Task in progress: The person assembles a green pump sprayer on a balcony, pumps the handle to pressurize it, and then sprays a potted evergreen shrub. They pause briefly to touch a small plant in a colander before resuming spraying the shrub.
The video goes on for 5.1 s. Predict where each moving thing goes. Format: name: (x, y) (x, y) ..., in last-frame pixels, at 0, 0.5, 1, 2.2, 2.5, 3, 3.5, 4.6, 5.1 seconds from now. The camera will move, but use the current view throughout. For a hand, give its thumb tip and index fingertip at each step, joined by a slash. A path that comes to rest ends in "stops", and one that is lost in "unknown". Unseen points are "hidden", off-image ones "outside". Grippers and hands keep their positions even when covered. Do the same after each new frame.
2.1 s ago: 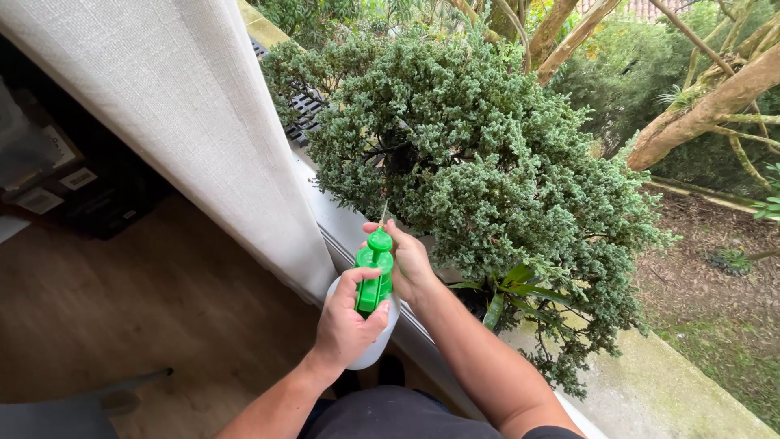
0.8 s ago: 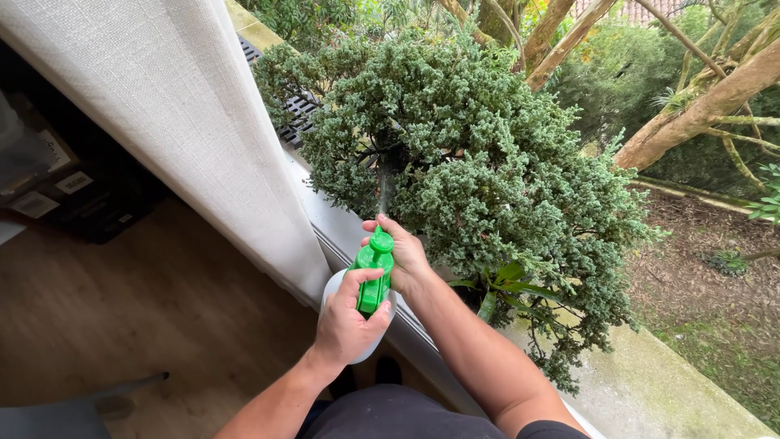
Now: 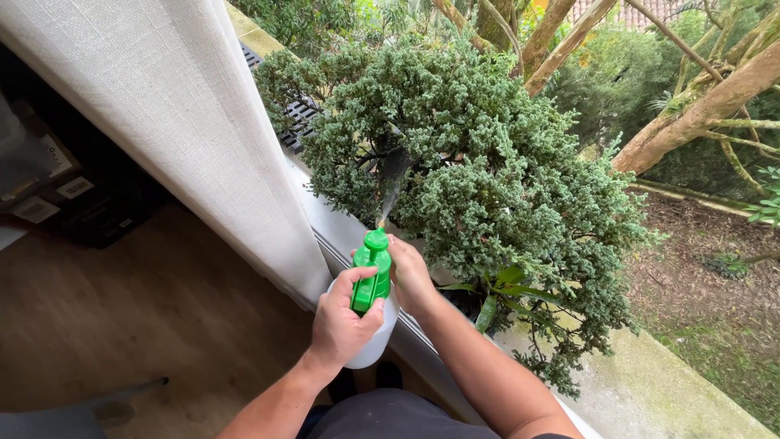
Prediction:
white pump sprayer with green top: (368, 294) (366, 296) (362, 290) (371, 277) (374, 279) (371, 288) (367, 282) (367, 286) (372, 281)
left hand: (379, 303)/(372, 276) (382, 305)/(373, 266) (377, 299)/(370, 270) (391, 275)/(383, 247) (392, 286)/(379, 251) (387, 298)/(378, 265) (375, 289)/(368, 259) (381, 290)/(364, 256) (386, 283)/(363, 244)
right hand: (382, 238)/(371, 243) (375, 220)/(363, 230) (378, 218)/(358, 226) (396, 235)/(363, 240) (388, 207)/(366, 218) (373, 210)/(360, 224) (385, 212)/(356, 223) (385, 255)/(354, 253) (392, 252)/(366, 244)

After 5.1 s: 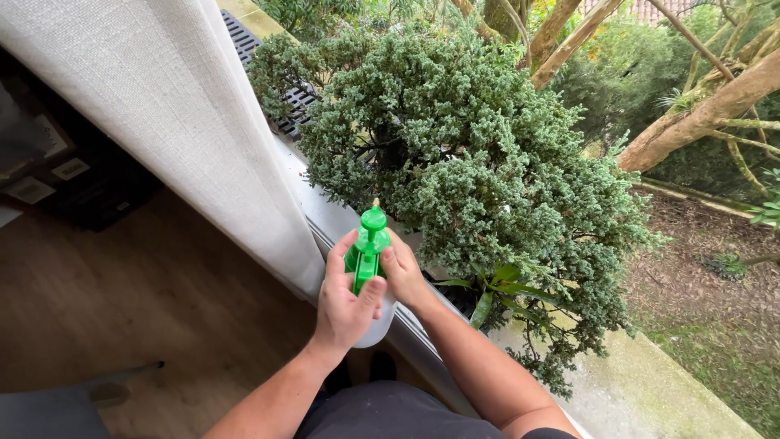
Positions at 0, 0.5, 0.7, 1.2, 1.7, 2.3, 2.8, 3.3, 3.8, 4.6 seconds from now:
white pump sprayer with green top: (367, 276) (367, 282) (365, 282) (363, 286) (369, 292) (377, 292) (370, 301) (358, 290) (352, 286) (345, 259)
left hand: (380, 279)/(358, 237) (369, 270)/(360, 236) (366, 273)/(354, 238) (365, 281)/(345, 239) (375, 288)/(352, 246) (385, 284)/(363, 247) (374, 289)/(357, 251) (357, 276)/(341, 240) (350, 252)/(338, 223) (349, 215)/(343, 184)
right hand: (388, 246)/(362, 237) (386, 246)/(365, 250) (386, 246)/(363, 249) (380, 255)/(363, 258) (389, 261)/(368, 263) (397, 252)/(368, 251) (390, 261)/(365, 264) (376, 248)/(352, 252) (372, 240)/(349, 246) (373, 208)/(345, 226)

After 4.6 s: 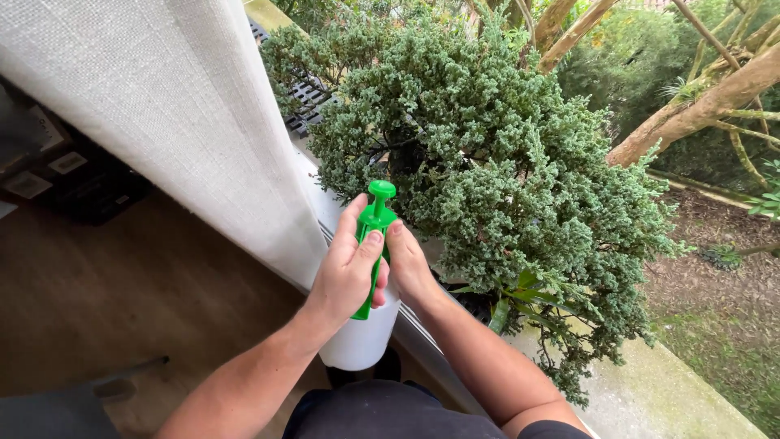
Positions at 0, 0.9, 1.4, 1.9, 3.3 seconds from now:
white pump sprayer with green top: (368, 277) (358, 269) (382, 289) (362, 267) (343, 255)
left hand: (376, 235)/(367, 199) (361, 232)/(353, 196) (389, 256)/(389, 217) (364, 235)/(359, 199) (353, 228)/(366, 192)
right hand: (396, 222)/(366, 240) (383, 214)/(356, 216) (414, 238)/(385, 237) (387, 216)/(362, 217) (384, 234)/(365, 222)

